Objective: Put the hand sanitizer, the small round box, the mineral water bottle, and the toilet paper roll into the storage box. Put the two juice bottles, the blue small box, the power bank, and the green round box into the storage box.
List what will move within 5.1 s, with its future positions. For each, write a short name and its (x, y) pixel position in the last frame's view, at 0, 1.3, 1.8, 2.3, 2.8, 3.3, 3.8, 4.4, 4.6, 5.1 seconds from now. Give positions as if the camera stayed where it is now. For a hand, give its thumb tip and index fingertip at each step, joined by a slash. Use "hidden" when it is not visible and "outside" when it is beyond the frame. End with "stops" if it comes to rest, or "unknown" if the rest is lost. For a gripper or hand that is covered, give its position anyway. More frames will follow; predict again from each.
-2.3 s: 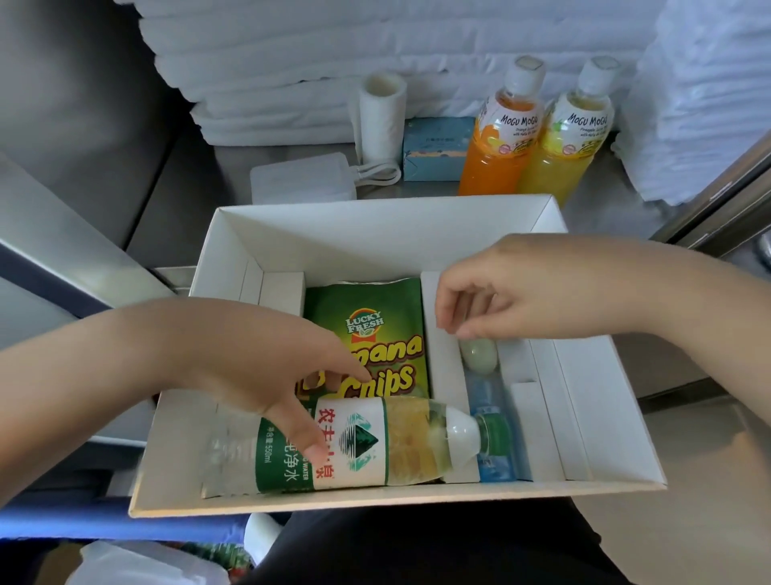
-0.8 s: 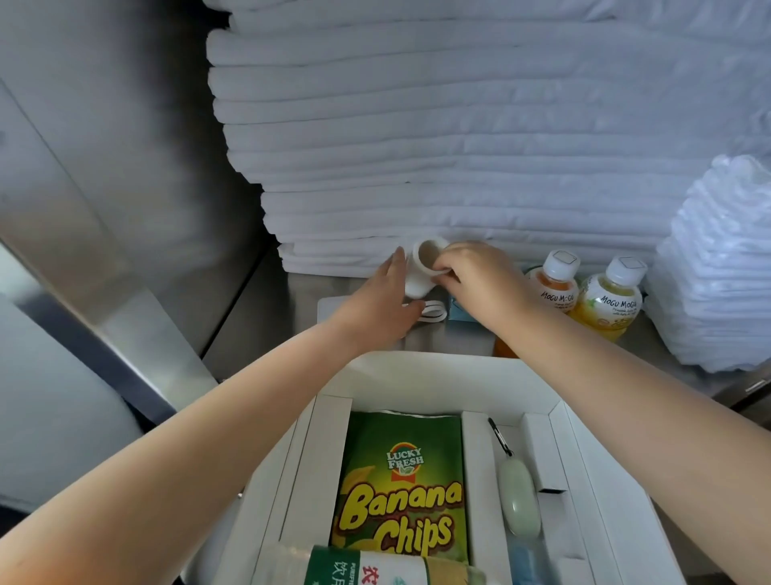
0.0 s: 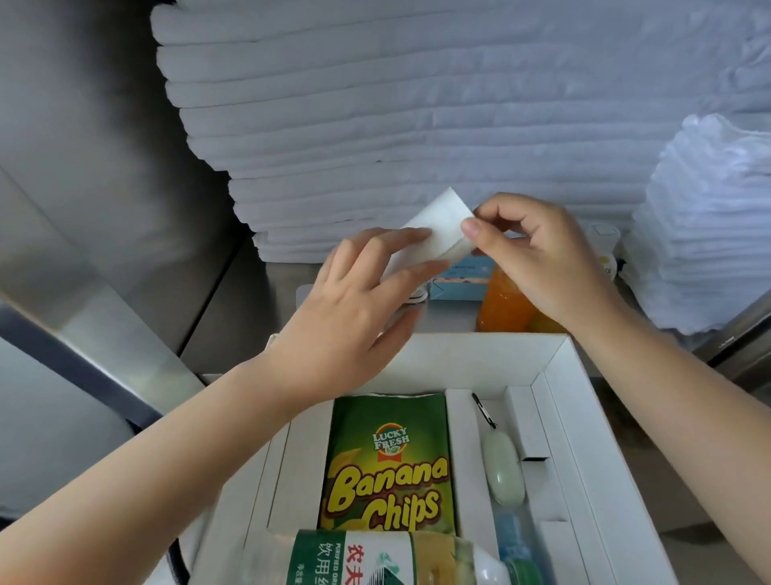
white toilet paper roll: (428, 241) (588, 575) (586, 578) outside (580, 584) (569, 558) stops
orange juice bottle: (511, 299) (511, 299) (511, 299) (511, 299) (511, 299) (511, 299) (510, 284) (483, 255) (471, 265) (478, 275)
left hand: (412, 301)/(433, 261) (503, 565)/(572, 546) outside outside outside (463, 461)/(508, 418) (390, 383)/(417, 308) (399, 365)/(404, 286) (429, 352)/(419, 250) (482, 327)/(454, 243)
right hand: (464, 220)/(462, 241) (534, 468)/(572, 473) (557, 546)/(552, 484) (558, 552)/(574, 485) (557, 542)/(560, 487) (533, 394)/(516, 376) (514, 256)/(513, 214) (506, 210)/(501, 171) (491, 214)/(484, 168) (484, 213)/(490, 175)

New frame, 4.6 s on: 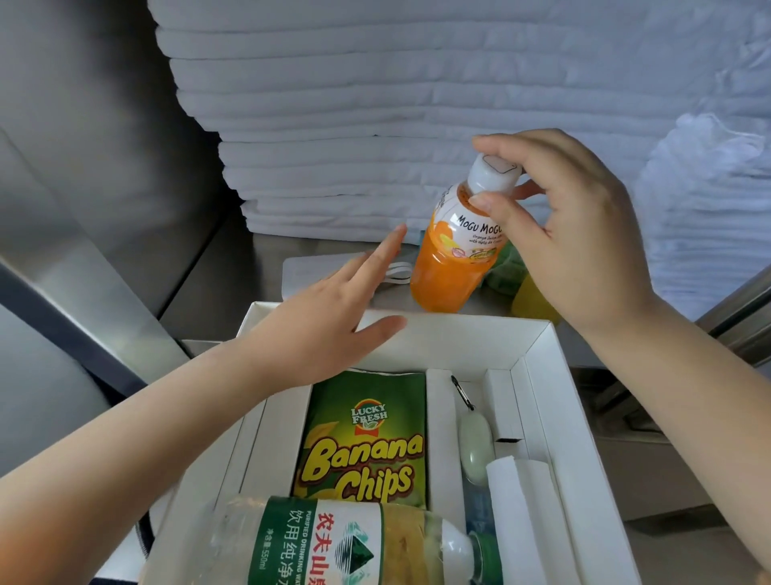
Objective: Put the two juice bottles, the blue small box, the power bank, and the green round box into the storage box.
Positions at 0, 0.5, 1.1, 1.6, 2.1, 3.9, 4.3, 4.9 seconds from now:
orange juice bottle: (461, 241) (469, 252) (456, 247) (452, 244) (423, 296) (293, 416) (281, 411) (275, 417)
left hand: (413, 323)/(411, 221) (467, 302)/(446, 218) (449, 350)/(433, 191) (440, 335)/(436, 186) (408, 396)/(400, 231) (298, 522)/(309, 327) unknown
right hand: (485, 187)/(482, 141) (478, 183)/(487, 146) (460, 248)/(474, 140) (465, 271)/(484, 117) (439, 314)/(431, 185) (327, 409)/(308, 322) (314, 403)/(293, 334) (309, 391)/(282, 334)

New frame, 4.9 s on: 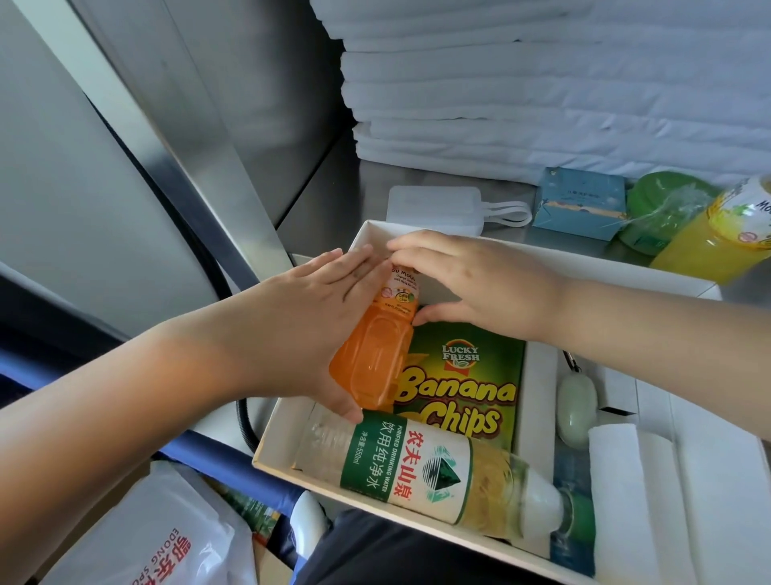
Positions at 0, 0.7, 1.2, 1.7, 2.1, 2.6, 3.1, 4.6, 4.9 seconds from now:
yellow juice bottle: (720, 235) (720, 235) (720, 235) (720, 235) (720, 235) (720, 235) (720, 235) (612, 217) (613, 215)
left hand: (374, 424)/(398, 251) (385, 402)/(408, 298) (375, 394)/(404, 297) (384, 374)/(404, 312) (390, 367)/(414, 319) (446, 270)/(444, 175) (435, 287)/(445, 228) (447, 276)/(452, 215) (445, 277)/(451, 214)
right hand: (410, 317)/(388, 258) (441, 294)/(397, 262) (456, 319)/(387, 284) (463, 326)/(395, 302) (461, 318)/(387, 309) (519, 259)/(481, 219) (583, 233)/(563, 200) (657, 138)/(654, 100) (651, 144)/(653, 103)

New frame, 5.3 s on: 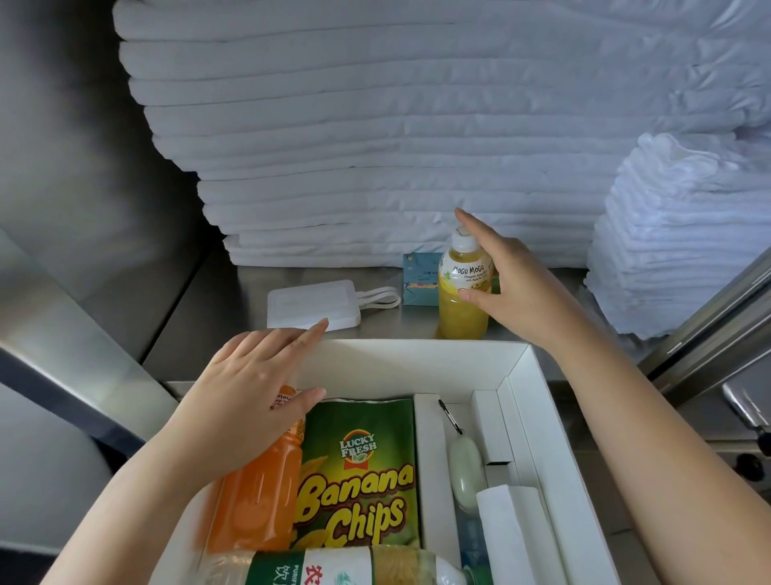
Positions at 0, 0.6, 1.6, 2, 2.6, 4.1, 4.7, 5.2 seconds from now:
yellow juice bottle: (464, 287) (427, 261) (362, 450) (344, 450) (339, 454) (295, 387) (308, 393) (310, 372)
small blue box: (422, 279) (422, 279) (422, 279) (422, 279) (422, 279) (422, 279) (426, 298) (433, 270)
left hand: (322, 383)/(317, 321) (327, 373)/(325, 310) (338, 489)/(332, 393) (347, 489)/(326, 375) (354, 522)/(337, 371) (305, 405)/(281, 320) (318, 421)/(287, 327) (325, 427)/(294, 320)
right hand: (458, 295)/(462, 211) (430, 258)/(469, 162) (336, 436)/(360, 364) (323, 419)/(327, 387) (324, 420)/(331, 404) (447, 310)/(419, 273) (433, 323)/(419, 271) (448, 307)/(442, 244)

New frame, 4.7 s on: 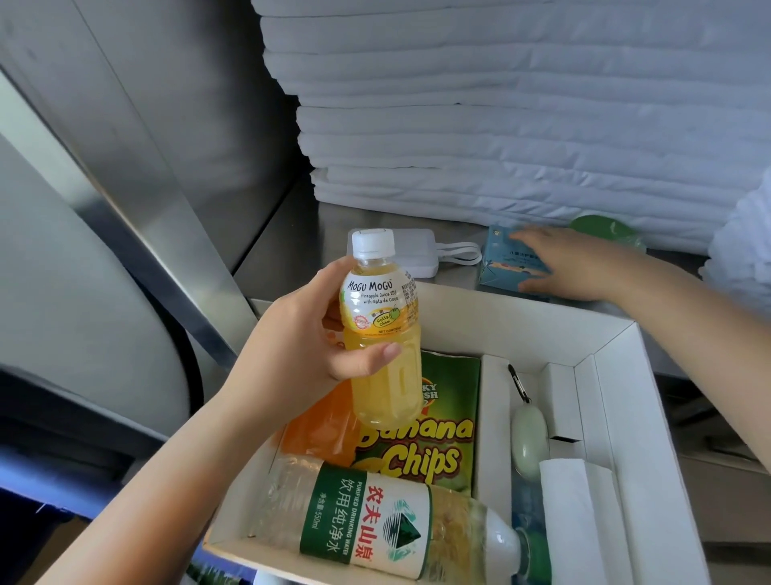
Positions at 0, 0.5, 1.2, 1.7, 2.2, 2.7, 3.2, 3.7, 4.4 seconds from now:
yellow juice bottle: (382, 332) (388, 312) (364, 290) (361, 288) (361, 288) (356, 290) (349, 289) (438, 322) (522, 201)
small blue box: (514, 258) (537, 226) (477, 384) (421, 380) (415, 381) (411, 375) (407, 378) (416, 379) (416, 379)
left hand: (407, 353)/(380, 260) (413, 361)/(395, 249) (391, 321)/(359, 210) (390, 315)/(352, 209) (391, 315)/(351, 211) (386, 310)/(343, 210) (382, 305)/(330, 211) (465, 364)/(421, 253) (404, 377)/(387, 314)
right hand: (514, 288)/(507, 231) (539, 271)/(546, 201) (485, 445)/(470, 357) (427, 424)/(432, 358) (444, 416)/(435, 361) (432, 408)/(370, 390) (438, 409)/(369, 385) (444, 372)/(430, 256) (510, 229)/(544, 158)

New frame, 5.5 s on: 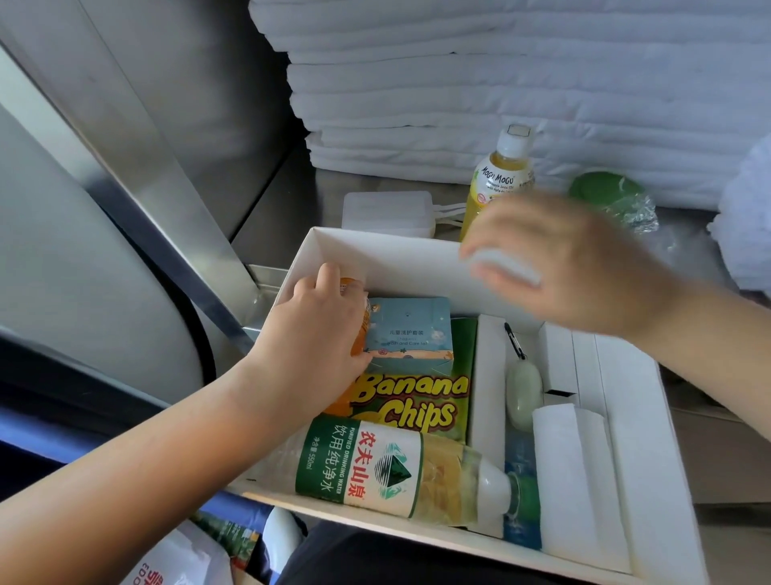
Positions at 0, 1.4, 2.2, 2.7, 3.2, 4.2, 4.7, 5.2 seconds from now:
orange juice bottle: (347, 356) (350, 342) (325, 351) stops
yellow juice bottle: (499, 187) (499, 187) (499, 187) (498, 194) (475, 161) (382, 349) (386, 350) (389, 350)
left hand: (393, 339)/(375, 270) (384, 364)/(355, 265) (393, 307)/(391, 217) (388, 305)/(389, 220) (389, 302)/(387, 216) (385, 409)/(392, 282) (385, 423)/(406, 283) (404, 422)/(413, 267)
right hand: (467, 255)/(458, 233) (425, 348)/(376, 328) (505, 194)/(513, 120) (490, 217)/(503, 124) (480, 183)/(526, 8) (390, 319)/(401, 297) (388, 312)/(425, 317) (400, 331)/(413, 318)

